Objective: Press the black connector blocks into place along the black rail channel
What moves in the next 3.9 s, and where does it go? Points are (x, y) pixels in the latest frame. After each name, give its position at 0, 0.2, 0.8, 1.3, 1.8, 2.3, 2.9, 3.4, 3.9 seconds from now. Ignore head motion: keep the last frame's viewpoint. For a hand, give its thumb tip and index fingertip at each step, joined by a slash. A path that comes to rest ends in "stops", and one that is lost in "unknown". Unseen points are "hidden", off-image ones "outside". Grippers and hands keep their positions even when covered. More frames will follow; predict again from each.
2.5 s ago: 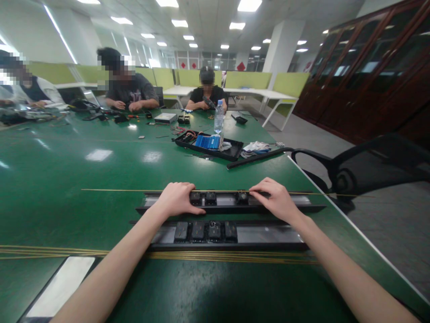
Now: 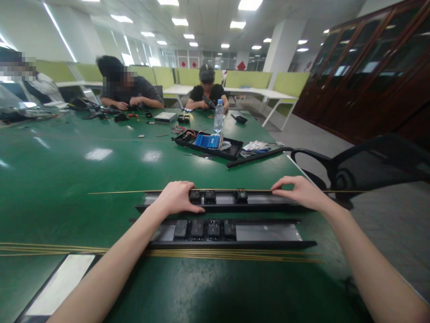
right hand: (273, 192)/(273, 191) (277, 192)/(276, 192) (288, 192)/(287, 192) (293, 192)/(293, 192) (296, 192)/(298, 192) (298, 193)/(300, 192) (303, 193)/(305, 192) (292, 178)/(288, 176) (249, 192)/(243, 191)

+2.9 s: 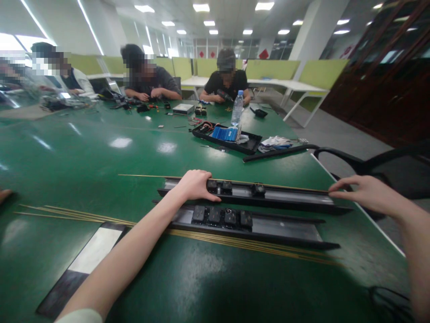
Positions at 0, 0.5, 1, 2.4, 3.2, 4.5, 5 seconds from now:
right hand: (329, 193)/(331, 192) (320, 176)/(315, 173) (269, 186)/(262, 185) (271, 186)/(267, 186) (277, 187)/(273, 187) (291, 188)/(291, 188) (297, 189)/(297, 189)

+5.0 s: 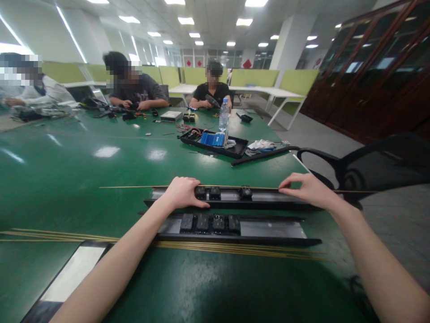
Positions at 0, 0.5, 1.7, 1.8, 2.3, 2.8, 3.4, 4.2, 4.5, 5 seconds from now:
right hand: (280, 190)/(281, 190) (287, 190)/(287, 190) (303, 190)/(304, 190) (304, 190)/(306, 190) (297, 180)/(293, 175) (267, 184)/(263, 184) (257, 186)/(253, 188) (255, 189)/(251, 188) (255, 189)/(252, 188) (259, 188)/(251, 188)

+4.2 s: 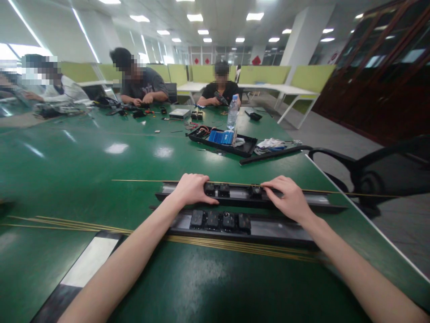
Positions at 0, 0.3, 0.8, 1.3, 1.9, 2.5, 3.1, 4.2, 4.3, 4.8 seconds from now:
right hand: (266, 188)/(262, 187) (266, 188)/(263, 188) (271, 188)/(262, 187) (273, 188)/(271, 188) (279, 189)/(279, 189) (290, 189)/(291, 190) (305, 190)/(306, 191) (324, 192)/(324, 192) (326, 192)/(326, 192) (340, 182)/(332, 182)

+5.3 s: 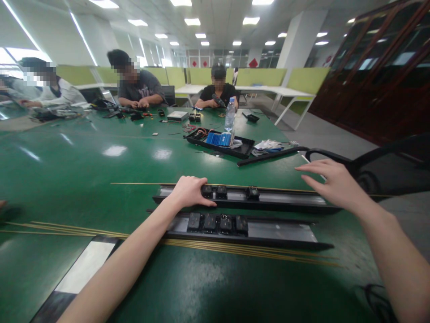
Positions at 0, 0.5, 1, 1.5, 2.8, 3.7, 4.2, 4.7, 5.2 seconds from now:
right hand: (303, 176)/(296, 171) (263, 189)/(257, 189) (263, 189)/(255, 189) (263, 190)/(254, 188) (262, 189)/(257, 187) (268, 189)/(266, 190) (274, 189)/(273, 190) (285, 190)/(285, 190) (299, 191)/(297, 191)

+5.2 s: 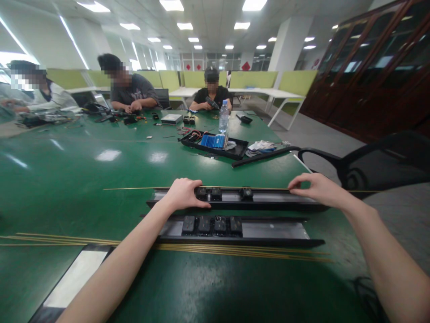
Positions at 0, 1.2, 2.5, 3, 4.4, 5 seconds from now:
right hand: (291, 190)/(289, 190) (315, 186)/(312, 186) (258, 190)/(253, 186) (256, 189)/(251, 190) stops

